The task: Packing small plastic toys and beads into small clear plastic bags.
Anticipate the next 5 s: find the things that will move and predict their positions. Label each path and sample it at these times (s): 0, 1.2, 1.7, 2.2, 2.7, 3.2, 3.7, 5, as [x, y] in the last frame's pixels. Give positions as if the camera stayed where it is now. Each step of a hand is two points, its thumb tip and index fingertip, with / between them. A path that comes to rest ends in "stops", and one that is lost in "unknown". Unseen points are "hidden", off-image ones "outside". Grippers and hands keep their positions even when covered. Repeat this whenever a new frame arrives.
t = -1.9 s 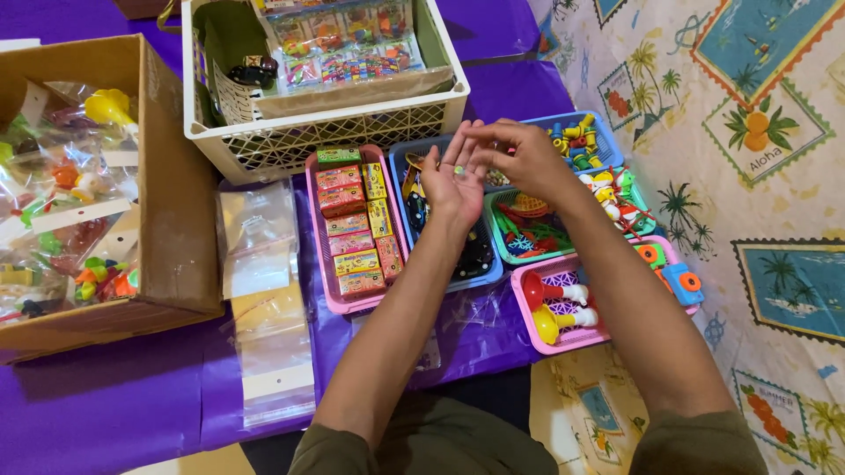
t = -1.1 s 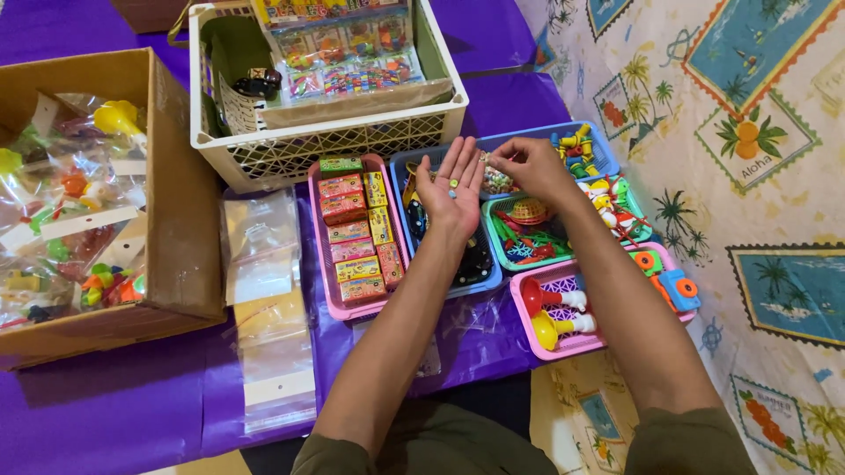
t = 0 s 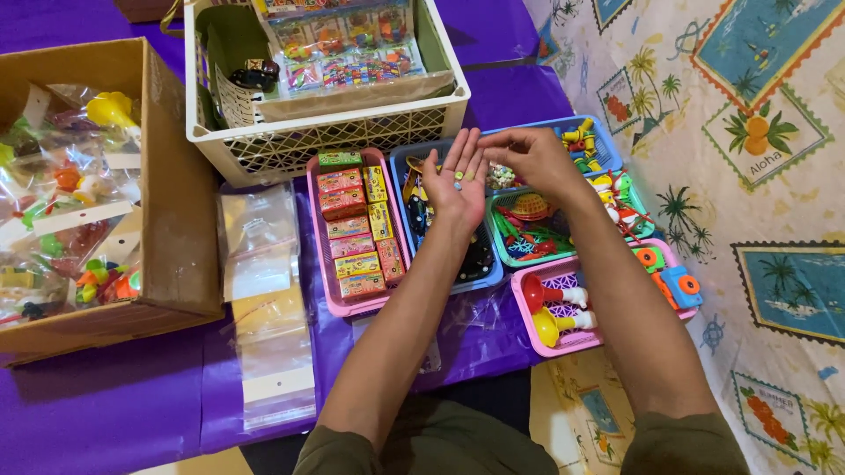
handful of small pastel beads: [458, 181] [444, 184] [446, 180] [444, 179] [445, 181] [446, 180] [445, 179] [435, 187]
left hand: [433, 151]/[463, 131] [419, 156]/[445, 135] [419, 152]/[446, 133] [423, 151]/[447, 129] [424, 151]/[448, 129] [426, 152]/[449, 131] [426, 153]/[450, 133] [410, 161]/[438, 134]
right hand: [482, 155]/[478, 144] [474, 160]/[474, 155] [467, 145]/[466, 131] [479, 168]/[479, 163] [484, 165]/[482, 158] [489, 146]/[490, 135] [492, 165]/[492, 157] [468, 138]/[470, 118]

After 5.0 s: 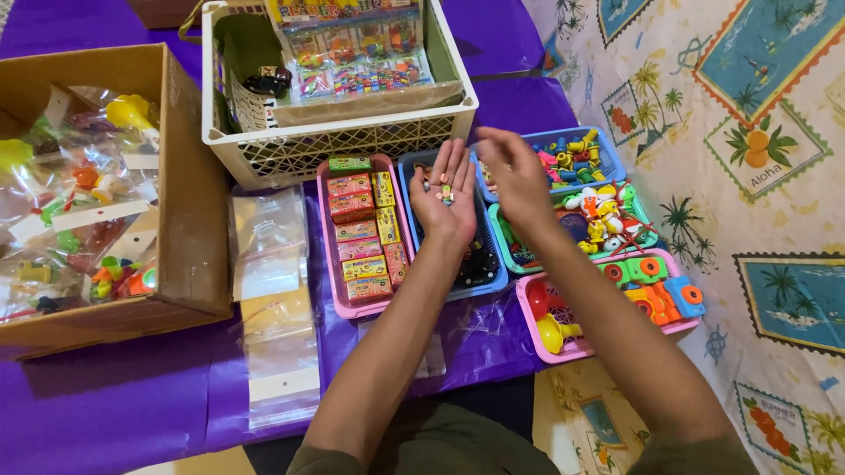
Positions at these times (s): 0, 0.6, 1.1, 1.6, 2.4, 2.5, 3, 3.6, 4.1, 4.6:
small clear plastic bag: [430, 358] [430, 358] [402, 343] [417, 344] [414, 349] [412, 347] [421, 353] [423, 358] [428, 365] [422, 359]
handful of small pastel beads: [444, 194] hidden hidden hidden hidden hidden hidden hidden hidden [403, 356]
left hand: [420, 168]/[448, 142] [444, 234]/[464, 198] [395, 364]/[387, 338] [403, 356]/[397, 352] [400, 365]/[397, 361] [401, 366]/[399, 363] [405, 365]/[402, 364] [402, 357]/[399, 360] [398, 356]/[398, 356] [393, 351]/[394, 352]
right hand: [479, 146]/[481, 127] [454, 236]/[431, 231] [440, 357]/[450, 377] [461, 353]/[455, 365] [428, 349]/[421, 356] [430, 346]/[423, 355] [426, 359]/[416, 362] [432, 357]/[427, 365] [426, 355]/[419, 350] [414, 356]/[397, 340]

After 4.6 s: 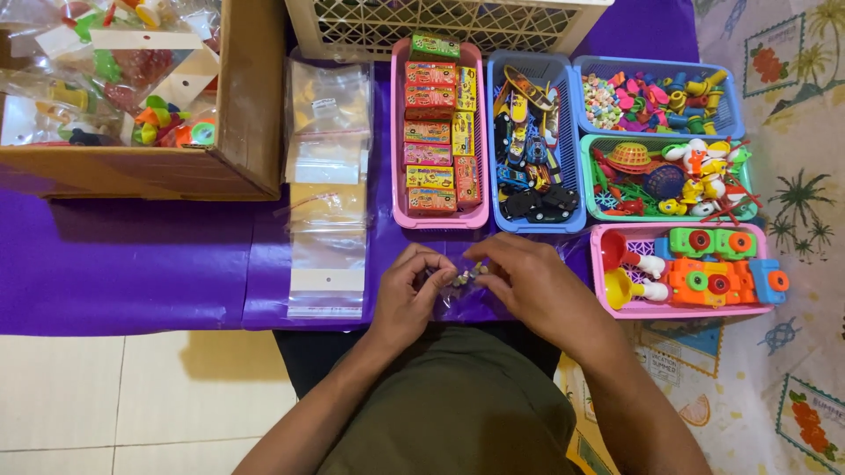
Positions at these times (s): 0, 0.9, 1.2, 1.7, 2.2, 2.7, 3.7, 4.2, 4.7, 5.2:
handful of small pastel beads: [466, 276] [457, 272] [457, 274] [452, 276] [452, 277] [456, 270] [435, 290] [447, 305] [435, 310] [443, 322]
left hand: [453, 269]/[454, 270] [441, 268]/[441, 270] [436, 265]/[436, 270] [422, 261]/[426, 266] [426, 264]/[428, 269] [428, 274]/[433, 264] [454, 297]/[443, 259] [448, 297]/[444, 263] [440, 287]/[447, 238] [432, 284]/[433, 277]
right hand: [481, 279]/[465, 258] [473, 270]/[471, 271] [492, 266]/[493, 240] [479, 266]/[488, 254] [476, 265]/[481, 246] [492, 285]/[484, 291] [474, 295]/[479, 270] [472, 286]/[472, 271] [471, 289]/[467, 289] [470, 283]/[464, 294]

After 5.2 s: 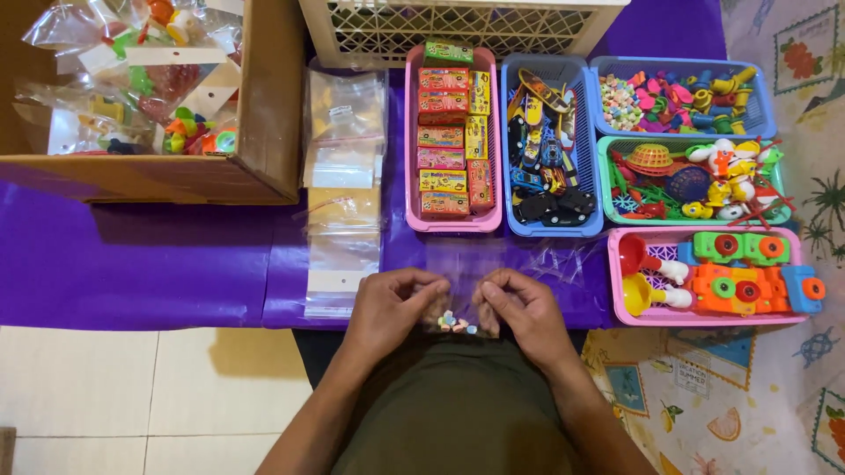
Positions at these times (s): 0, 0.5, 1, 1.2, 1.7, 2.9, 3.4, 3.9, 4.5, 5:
small clear plastic bag: [466, 290] [468, 296] [460, 304] [457, 311] [461, 313] [472, 301] [471, 301] [470, 302] [462, 302] [461, 301]
left hand: [445, 286]/[446, 279] [451, 294]/[444, 301] [453, 298]/[443, 287] [451, 296]/[456, 293] [450, 299]/[451, 299] [451, 297]/[449, 285] [452, 297]/[447, 279] [451, 298]/[447, 285] [453, 283]/[450, 249] [447, 279]/[445, 260]
right hand: [484, 285]/[477, 296] [493, 306]/[497, 316] [466, 281]/[460, 273] [454, 270]/[450, 266] [449, 261]/[458, 267] [613, 245]/[587, 229] [648, 232]/[640, 213] [571, 263]/[561, 251] [481, 278]/[481, 272] [487, 276]/[477, 258]

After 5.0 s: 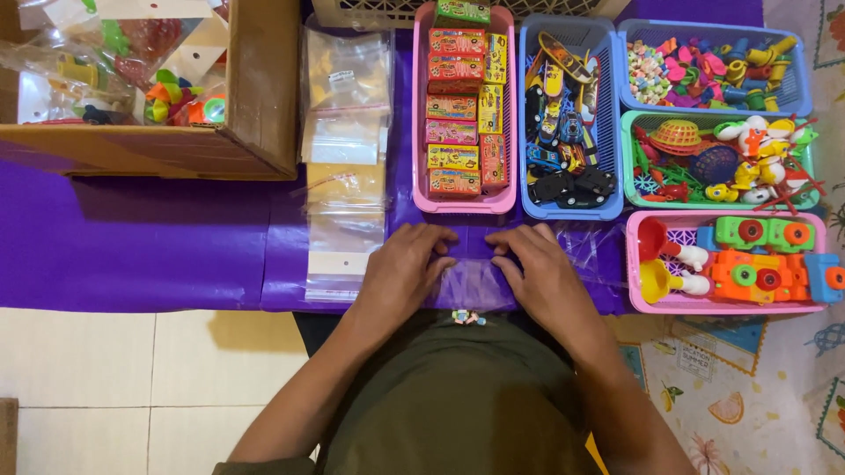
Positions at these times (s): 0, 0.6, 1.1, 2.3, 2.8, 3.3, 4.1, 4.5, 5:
small clear plastic bag: [469, 288] [466, 288] [466, 285] [467, 285] [467, 286] [467, 285] [462, 286] [468, 290] [441, 277]
handful of small pastel beads: [467, 318] [462, 314] [461, 311] [462, 311] [462, 312] [461, 311] [458, 312] [462, 312] [445, 285]
left hand: [454, 264]/[453, 244] [447, 251]/[445, 245] [440, 248]/[440, 248] [443, 265]/[438, 262] [439, 272]/[433, 265] [426, 279]/[424, 270] [434, 248]/[447, 229] [464, 268]/[454, 252] [424, 278]/[429, 235]
right hand: [496, 261]/[487, 242] [489, 251]/[484, 243] [497, 250]/[486, 246] [491, 266]/[494, 267] [493, 268]/[495, 267] [519, 272]/[504, 265] [519, 281]/[489, 266] [510, 283]/[492, 260] [466, 279]/[464, 271]

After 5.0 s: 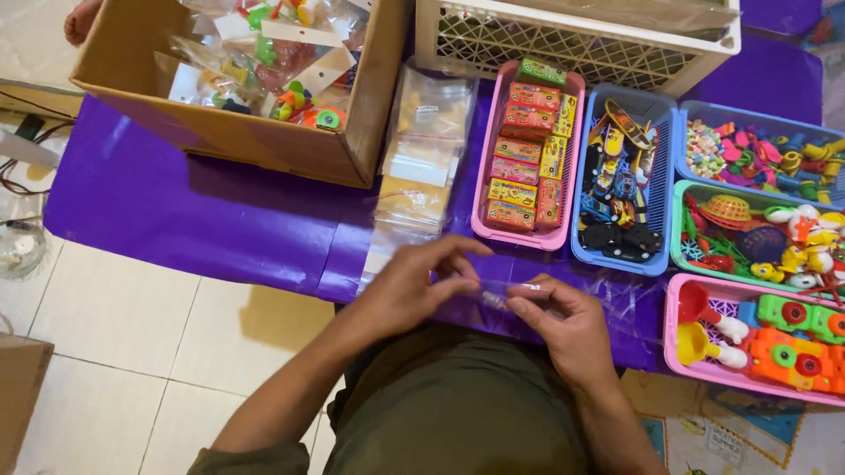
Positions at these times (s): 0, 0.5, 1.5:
handful of small pastel beads: [494, 301] [488, 307] [473, 305]
left hand: [479, 290]/[490, 251] [475, 274]/[474, 278] [476, 308]/[471, 291]
right hand: [512, 300]/[512, 293] [513, 290]/[511, 279] [516, 290]/[512, 275]

